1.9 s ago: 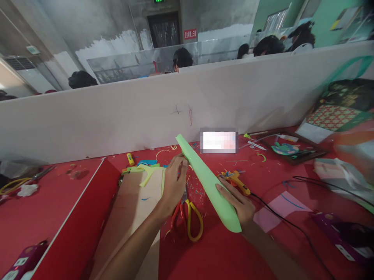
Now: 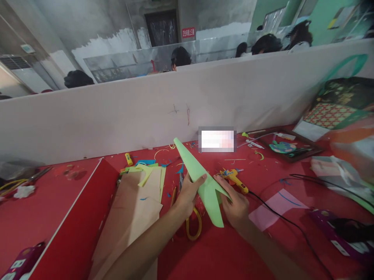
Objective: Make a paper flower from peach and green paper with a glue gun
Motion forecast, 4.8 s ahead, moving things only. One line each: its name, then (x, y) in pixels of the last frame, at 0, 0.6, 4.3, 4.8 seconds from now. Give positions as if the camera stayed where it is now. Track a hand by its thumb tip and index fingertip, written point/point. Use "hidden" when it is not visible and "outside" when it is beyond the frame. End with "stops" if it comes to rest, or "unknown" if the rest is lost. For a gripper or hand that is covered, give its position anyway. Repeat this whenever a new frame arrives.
green paper cone: (202, 182) (198, 180) (198, 178) (181, 180)
left hand: (208, 173)/(201, 171) (202, 169)/(200, 169) (173, 154)/(176, 156) (172, 152)/(170, 159)
right hand: (224, 189)/(220, 176) (224, 191)/(213, 182) (216, 184)/(217, 168) (210, 201)/(203, 188)

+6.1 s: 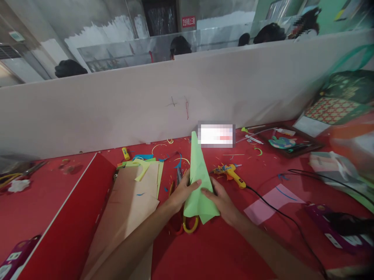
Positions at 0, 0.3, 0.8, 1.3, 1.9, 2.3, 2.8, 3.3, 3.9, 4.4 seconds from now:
green paper cone: (199, 183) (198, 182) (201, 178) (193, 174) (196, 179) (198, 182) (202, 189) stops
yellow glue gun: (232, 173) (232, 173) (232, 173) (232, 173) (230, 172) (236, 167) (220, 175) (219, 175) (224, 171) (222, 174)
left hand: (203, 179)/(199, 168) (199, 174)/(198, 169) (207, 183)/(203, 174) (198, 176)/(191, 168) (202, 180)/(193, 169) (205, 182)/(196, 171) (210, 188)/(202, 178) (210, 190)/(202, 179) (209, 189)/(201, 178) (210, 189)/(201, 175)
right hand: (201, 188)/(199, 178) (200, 188)/(199, 178) (209, 181)/(201, 179) (226, 175)/(233, 176) (226, 176)/(234, 174) (229, 174)/(238, 175) (217, 182)/(220, 181) (221, 182)/(220, 182) (225, 178)/(225, 179) (218, 180)/(222, 182)

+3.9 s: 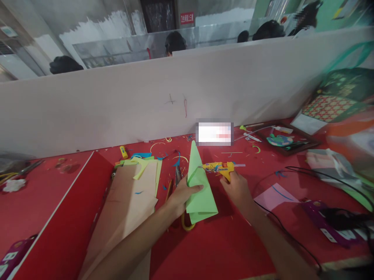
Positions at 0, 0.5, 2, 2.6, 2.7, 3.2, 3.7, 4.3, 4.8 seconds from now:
green paper cone: (199, 187) (199, 188) (188, 170) (203, 173) (203, 173) (204, 166) (199, 165) (198, 175) (201, 180)
yellow glue gun: (223, 169) (220, 172) (231, 172) stops
left hand: (208, 186)/(200, 176) (208, 186)/(199, 173) (194, 172)/(185, 165) (158, 152)/(154, 152) (158, 151)/(155, 152) (156, 151)/(154, 155) (156, 151)/(155, 154) (146, 147)/(140, 148) (197, 196)/(198, 170)
right hand: (224, 176)/(224, 177) (216, 178)/(221, 180) (204, 189)/(200, 174) (223, 177)/(219, 171) (224, 178)/(219, 171) (237, 164)/(233, 166) (225, 169)/(227, 177) (222, 172)/(222, 176) (220, 176)/(220, 181)

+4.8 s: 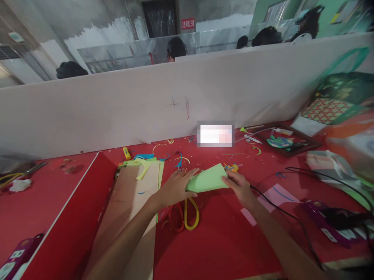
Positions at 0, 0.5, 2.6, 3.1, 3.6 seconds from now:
green paper cone: (203, 180) (191, 165) (176, 161) (175, 158) (178, 162)
scissors with red and yellow handles: (183, 210) (183, 210) (213, 186) stops
left hand: (199, 196)/(200, 171) (190, 177)/(186, 156) (175, 171)/(177, 163) (171, 168)/(172, 161) (174, 171)/(175, 165)
right hand: (222, 176)/(221, 182) (213, 189)/(211, 193) (221, 200)/(224, 193) (220, 202)/(221, 192) (216, 199)/(220, 192)

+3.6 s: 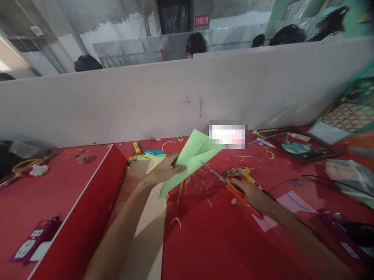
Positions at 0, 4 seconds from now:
green paper cone: (190, 159) (189, 182)
left hand: (187, 168)/(187, 162) (198, 187)/(198, 155)

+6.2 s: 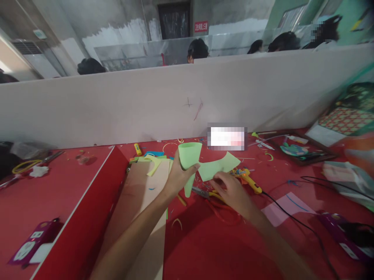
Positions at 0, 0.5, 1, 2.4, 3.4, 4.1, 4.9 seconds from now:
green paper cone: (189, 163) (183, 161) (180, 164) (190, 158) (191, 163) (192, 164) (187, 158)
scissors with red and yellow handles: (212, 197) (210, 195) (227, 176) (224, 182) (223, 184) (227, 181) hidden
left hand: (201, 163)/(189, 148) (191, 159)/(188, 151) (180, 151)/(182, 147) (190, 166)/(187, 144) (190, 175)/(191, 155) (195, 175)/(194, 155) (195, 171)/(184, 144)
right hand: (211, 182)/(213, 186) (228, 207)/(216, 197) (217, 178)/(226, 189) (216, 189)/(219, 188) (216, 190)/(219, 188) (216, 185)/(225, 191) unknown

